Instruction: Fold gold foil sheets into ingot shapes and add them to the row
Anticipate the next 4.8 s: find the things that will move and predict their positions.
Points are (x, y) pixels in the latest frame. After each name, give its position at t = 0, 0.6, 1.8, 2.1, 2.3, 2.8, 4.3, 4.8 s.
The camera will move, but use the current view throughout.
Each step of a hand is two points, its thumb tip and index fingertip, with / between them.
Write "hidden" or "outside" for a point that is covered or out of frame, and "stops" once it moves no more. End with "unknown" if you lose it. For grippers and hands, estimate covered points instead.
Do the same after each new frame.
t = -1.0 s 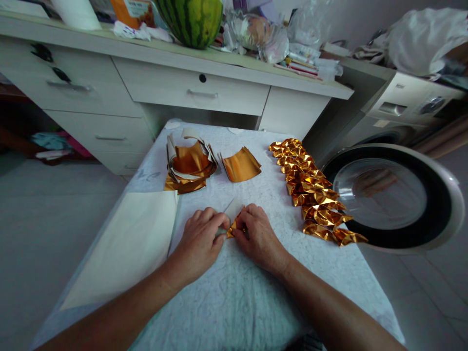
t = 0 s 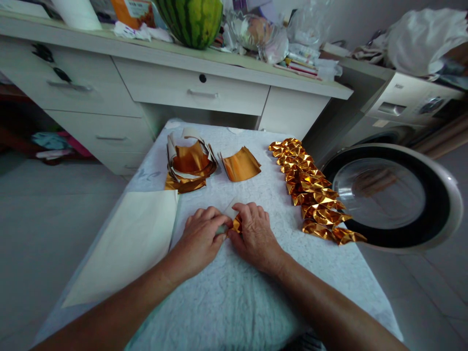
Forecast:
gold foil sheet with white backing: (232, 221) (234, 218) (234, 219) (233, 219) (234, 214) (235, 211) (233, 208) (228, 206)
left hand: (222, 234)/(231, 229) (220, 234)/(232, 228) (226, 229)/(229, 210) (227, 229)/(229, 214) (228, 227)/(226, 208) (225, 218)/(222, 202) (229, 218)/(225, 194) (219, 212)/(223, 197)
right hand: (234, 229)/(231, 209) (244, 231)/(236, 200) (243, 216)/(242, 209) (246, 217)/(243, 215) (246, 214)/(243, 208) (245, 213)/(250, 213) (236, 221)/(244, 205) (247, 231)/(237, 215)

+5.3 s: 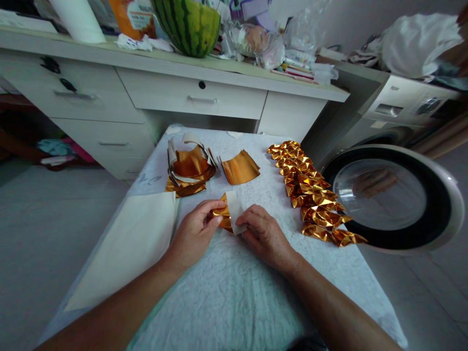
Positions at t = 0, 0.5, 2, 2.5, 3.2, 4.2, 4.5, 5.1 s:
gold foil sheet with white backing: (230, 213) (228, 222) (227, 223) (226, 223) (226, 222) (228, 221) (230, 221) (230, 225)
left hand: (221, 216)/(226, 205) (223, 223)/(234, 215) (223, 233)/(225, 235) (225, 238)/(225, 234) (227, 236)/(225, 234) (224, 239)/(225, 234) stops
right hand: (249, 231)/(236, 228) (235, 239)/(229, 242) (233, 231)/(234, 233) (233, 231)/(235, 234) (232, 230)/(234, 231) (236, 230)/(238, 218) (246, 225)/(244, 213) (241, 225)/(227, 210)

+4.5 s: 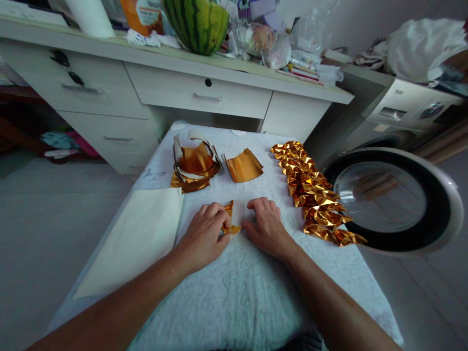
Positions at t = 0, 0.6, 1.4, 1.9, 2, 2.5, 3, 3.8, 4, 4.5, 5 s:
left hand: (227, 234)/(228, 230) (225, 235)/(228, 233) (223, 232)/(222, 226) (219, 211)/(221, 211) (218, 211)/(222, 213) (219, 215)/(224, 213) (225, 223)/(232, 222) (230, 235)/(233, 223) stops
right hand: (248, 222)/(247, 210) (243, 222)/(230, 207) (245, 216)/(246, 219) (248, 216)/(245, 207) (246, 218)/(243, 214) (243, 224)/(239, 226) (242, 244)/(240, 229) (242, 234)/(239, 232) stops

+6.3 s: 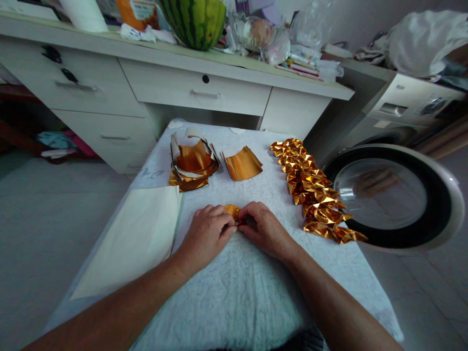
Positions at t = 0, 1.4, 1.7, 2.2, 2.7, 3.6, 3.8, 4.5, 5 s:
left hand: (234, 227)/(232, 231) (235, 230)/(235, 233) (234, 226)/(233, 232) (232, 228)/(233, 231) (232, 229)/(239, 228) (230, 230)/(237, 227) (230, 230)/(237, 227) (223, 226)/(227, 225) (213, 215)/(217, 216)
right hand: (243, 226)/(240, 223) (245, 223)/(238, 219) (244, 223)/(238, 218) (245, 223)/(237, 218) (244, 224)/(236, 219) (243, 222)/(232, 211) (248, 223)/(236, 212) (242, 231)/(238, 230) (239, 230)/(240, 233)

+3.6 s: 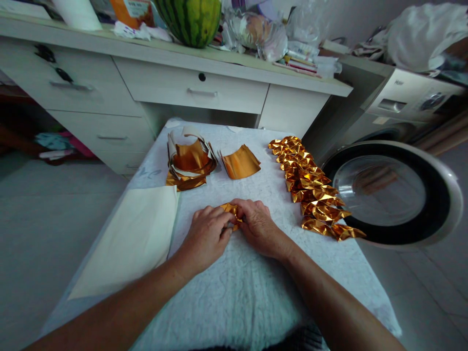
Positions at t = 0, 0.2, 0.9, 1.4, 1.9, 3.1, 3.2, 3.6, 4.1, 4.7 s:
left hand: (228, 229)/(235, 226) (228, 229)/(235, 226) (220, 225)/(224, 224) (210, 214)/(215, 215) (216, 215)/(220, 218) (218, 218)/(224, 221) (218, 220)/(223, 222) (218, 224)/(223, 221) (225, 223)/(227, 223) (222, 221)/(227, 219)
right hand: (241, 221)/(230, 209) (246, 221)/(234, 210) (239, 230)/(236, 229) (237, 228)/(238, 232) (235, 231)/(237, 234) (236, 227)/(236, 230) (237, 226)/(237, 229) (246, 219)/(243, 223) (240, 224)/(241, 226) (245, 220)/(241, 225)

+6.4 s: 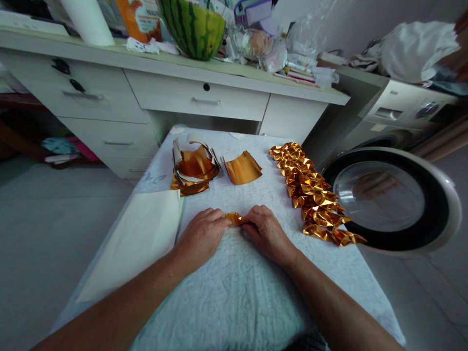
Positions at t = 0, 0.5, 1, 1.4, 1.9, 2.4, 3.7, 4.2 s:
left hand: (226, 227)/(230, 231) (226, 224)/(226, 226) (225, 224)/(222, 230) (225, 224)/(222, 225) (223, 222)/(221, 225) (221, 221)/(221, 224) (228, 224)/(230, 225) (218, 225)/(226, 222)

